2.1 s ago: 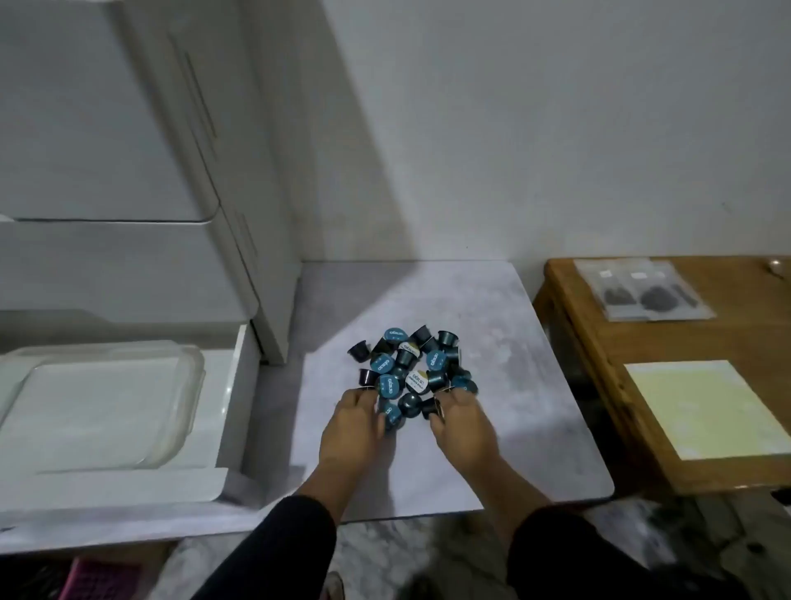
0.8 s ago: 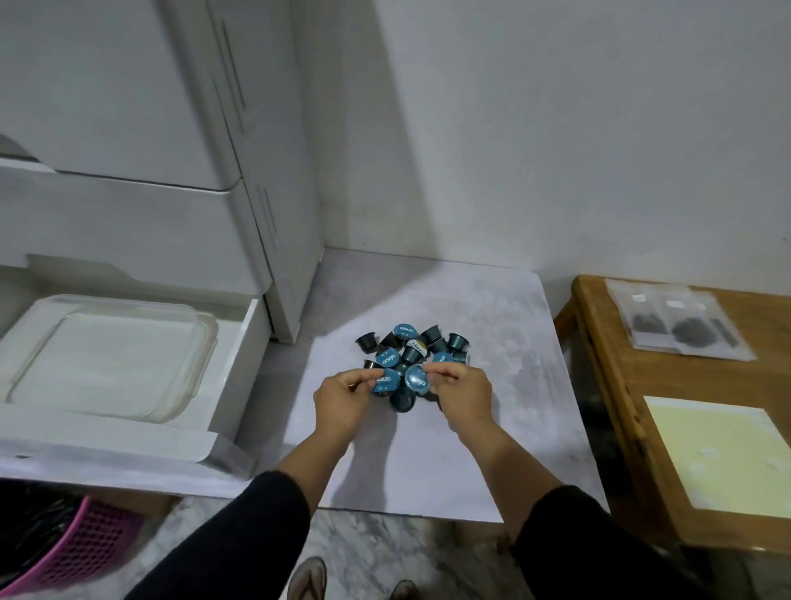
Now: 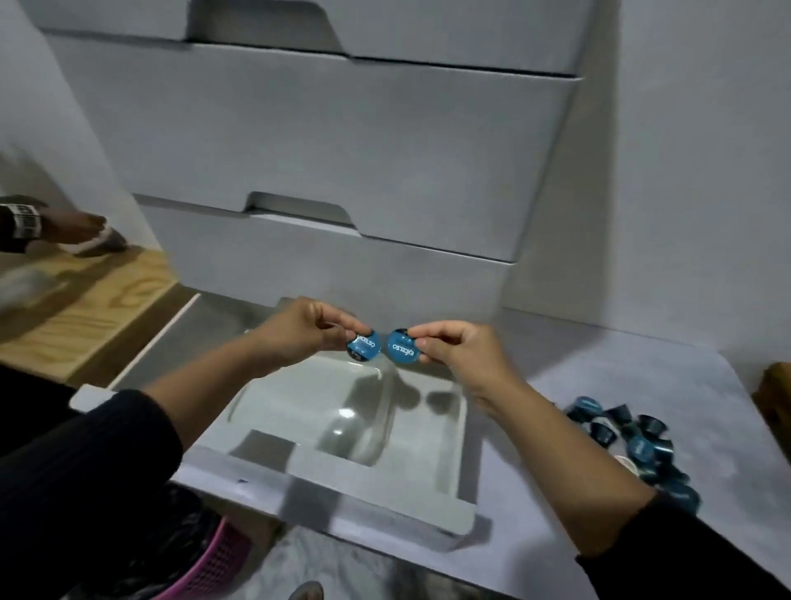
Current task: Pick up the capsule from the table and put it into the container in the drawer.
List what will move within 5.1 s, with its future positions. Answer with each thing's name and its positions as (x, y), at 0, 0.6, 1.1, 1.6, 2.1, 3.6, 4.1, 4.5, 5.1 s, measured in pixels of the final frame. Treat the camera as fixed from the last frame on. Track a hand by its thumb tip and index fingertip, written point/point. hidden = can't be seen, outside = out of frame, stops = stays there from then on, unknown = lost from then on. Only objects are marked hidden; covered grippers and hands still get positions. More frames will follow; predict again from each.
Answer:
teal-lidded coffee capsule: (363, 346) (243, 399) (241, 409) (235, 415) stops
teal-lidded coffee capsule: (402, 348) (262, 398) (268, 417) (259, 422) stops
teal-lidded coffee capsule: hidden hidden hidden hidden hidden (569, 464) (572, 481) (571, 489) (579, 490)
white-lidded coffee capsule: hidden hidden hidden hidden hidden (602, 483) (597, 490) (596, 492) (599, 500)
left hand: (353, 336)/(368, 332) (235, 383)/(250, 384) (236, 382)/(246, 395) (231, 386)/(235, 400) (236, 373)/(249, 374) (565, 475)/(566, 454) (564, 462)/(566, 469) (561, 489)/(573, 483) (561, 488)/(572, 489)
right hand: (416, 345)/(408, 334) (273, 393)/(262, 387) (277, 410)/(275, 403) (271, 413)/(273, 411) (264, 387)/(272, 388) (611, 508)/(605, 493) (592, 496)/(591, 484) (603, 485)/(595, 473) (608, 497)/(605, 483)

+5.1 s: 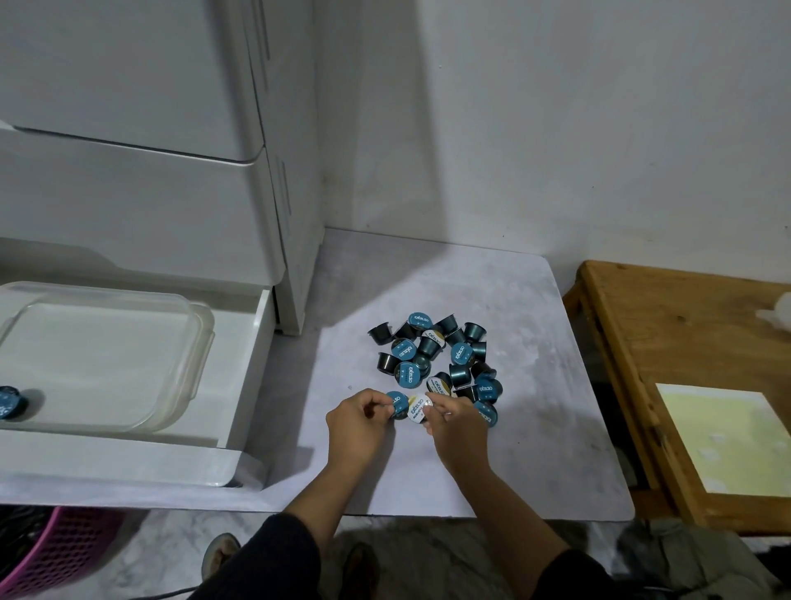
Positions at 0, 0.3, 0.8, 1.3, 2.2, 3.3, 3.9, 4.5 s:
teal-lidded coffee capsule: (397, 405) (401, 406) (337, 317) (52, 333) (44, 405) hidden (39, 405) (39, 405)
white-lidded coffee capsule: (420, 408) (426, 403) (386, 306) (109, 336) (78, 402) (72, 406) stops
left hand: (385, 405)/(395, 404) (385, 401)/(398, 394) (321, 306)/(337, 300) (47, 318)/(59, 317) (37, 383)/(54, 386) outside (244, 365)/(260, 317) (402, 383)/(406, 366)
right hand: (429, 404)/(431, 391) (444, 407)/(437, 398) (408, 309)/(398, 297) (138, 326)/(109, 322) (98, 388)/(92, 383) outside/(37, 328) (320, 393)/(323, 400) (487, 415)/(481, 414)

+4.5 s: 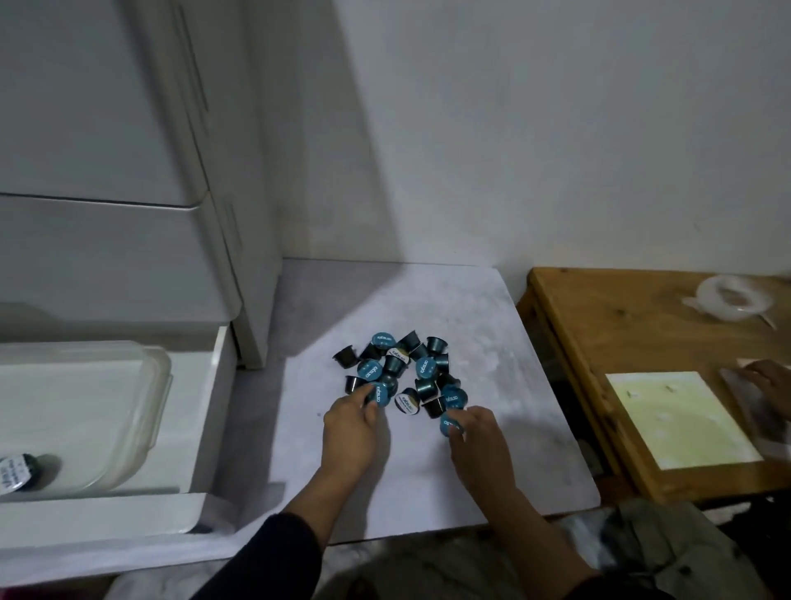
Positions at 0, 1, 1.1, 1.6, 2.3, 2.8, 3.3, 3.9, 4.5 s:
teal-lidded coffee capsule: (378, 393) (371, 360) (343, 341) (47, 403) (64, 455) (59, 471) stops
teal-lidded coffee capsule: (450, 426) (414, 362) (388, 342) (102, 394) (96, 451) (95, 463) stops
left hand: (371, 403)/(373, 386) (353, 354)/(370, 346) (322, 336)/(342, 329) (25, 389)/(44, 386) (38, 434)/(67, 433) (47, 449)/(68, 443) (24, 390)/(51, 372) (83, 377)/(86, 323) (349, 389)/(355, 366)
right hand: (455, 424)/(450, 423) (431, 357)/(419, 348) (405, 337)/(393, 329) (116, 370)/(87, 374) (96, 424)/(76, 433) (89, 436)/(78, 438) (40, 400)/(65, 370) (158, 388)/(174, 362) (404, 403)/(397, 383)

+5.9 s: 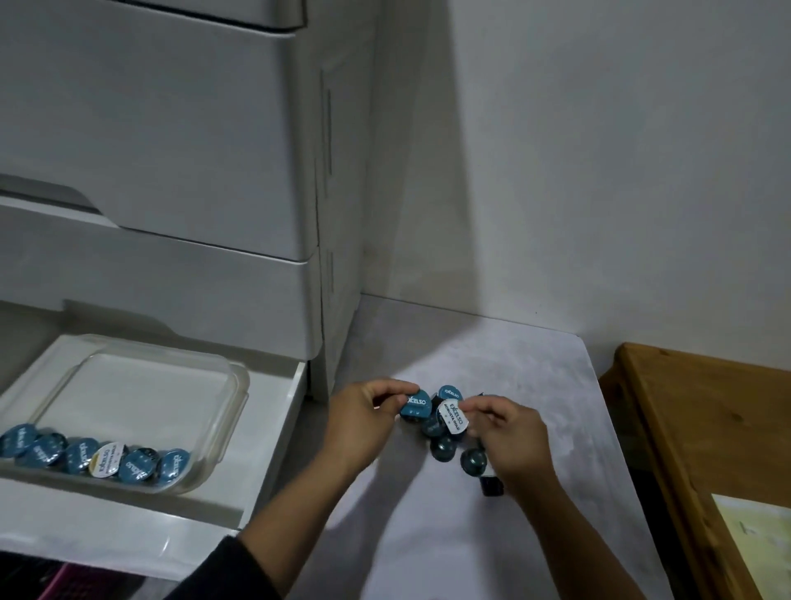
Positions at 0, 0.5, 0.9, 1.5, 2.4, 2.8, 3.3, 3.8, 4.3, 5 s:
teal-lidded coffee capsule: (415, 405) (167, 368) (59, 393) (66, 405) (47, 409) stops
white-lidded coffee capsule: (452, 416) (254, 395) (98, 402) (98, 408) (66, 418) stops
left hand: (400, 394)/(416, 386) (153, 350)/(163, 350) (45, 378)/(60, 380) (56, 377)/(73, 388) (32, 391)/(49, 393) (30, 384)/(49, 383) outside/(3, 339) (188, 401)/(199, 352) (422, 467)/(426, 441) (435, 424)/(436, 416)
right hand: (473, 411)/(460, 405) (279, 383)/(246, 385) (118, 390)/(78, 394) (117, 402)/(91, 397) (73, 413)/(71, 406) (81, 396)/(96, 387) (21, 408)/(61, 391) (218, 410)/(261, 375) (478, 509)/(481, 487) (485, 488)/(485, 496)

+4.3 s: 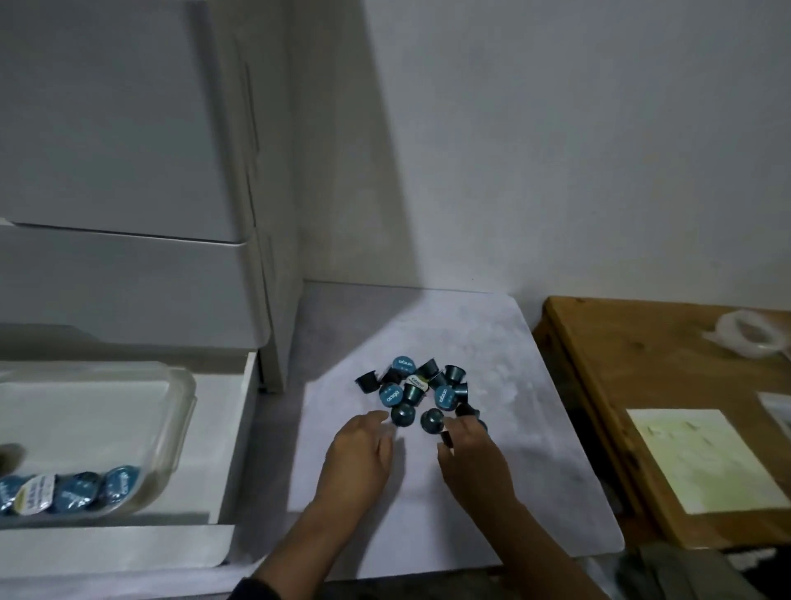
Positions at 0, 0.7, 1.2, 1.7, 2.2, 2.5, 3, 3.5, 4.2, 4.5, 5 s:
teal-lidded coffee capsule: (391, 395) (397, 395) (399, 390) (251, 365) (10, 416) (27, 441) (20, 458) stops
teal-lidded coffee capsule: (447, 438) (444, 439) (430, 412) (314, 355) (67, 419) (78, 438) (63, 454) stops
left hand: (388, 432)/(389, 408) (395, 394)/(395, 386) (386, 385)/(399, 372) (237, 353)/(250, 343) (3, 400)/(18, 398) (21, 419)/(42, 420) (19, 439)/(40, 435) outside/(21, 410) outside (156, 402)/(167, 360) (366, 398)/(363, 377)
right hand: (444, 461)/(444, 441) (448, 442)/(449, 449) (447, 411)/(440, 403) (329, 350)/(316, 339) (67, 403)/(42, 404) (87, 428)/(59, 425) (77, 447)/(57, 443) (52, 418)/(79, 399) (29, 432)/(69, 405) (221, 405)/(237, 405) (406, 428)/(403, 418)

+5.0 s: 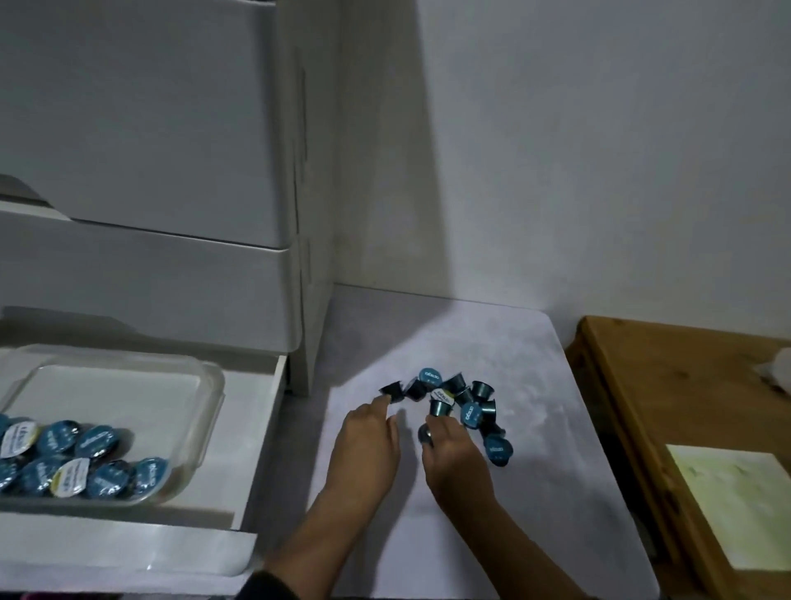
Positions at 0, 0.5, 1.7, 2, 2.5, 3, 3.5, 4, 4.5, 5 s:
teal-lidded coffee capsule: (392, 391) (395, 391) (395, 427) (390, 434) (251, 384) (121, 407) (125, 438) (119, 442) (103, 445) (80, 450)
white-lidded coffee capsule: (425, 434) (418, 443) (425, 468) (423, 457) (311, 387) (139, 411) (154, 435) (160, 440) stops
left hand: (393, 411)/(390, 388) (386, 382)/(393, 381) (381, 424)/(393, 416) (373, 432)/(385, 421) (235, 371)/(254, 360) (111, 392)/(128, 388) (121, 420)/(137, 419) (119, 426)/(134, 419) (97, 403)/(112, 372) (260, 420)/(255, 382)
right hand: (431, 444)/(428, 433) (422, 434)/(410, 428) (423, 453)/(418, 452) (434, 453)/(430, 444) (329, 381)/(320, 376) (154, 396)/(129, 398) (168, 408)/(146, 419) (166, 416)/(155, 416) (113, 419)/(153, 410) (280, 399)/(308, 357)

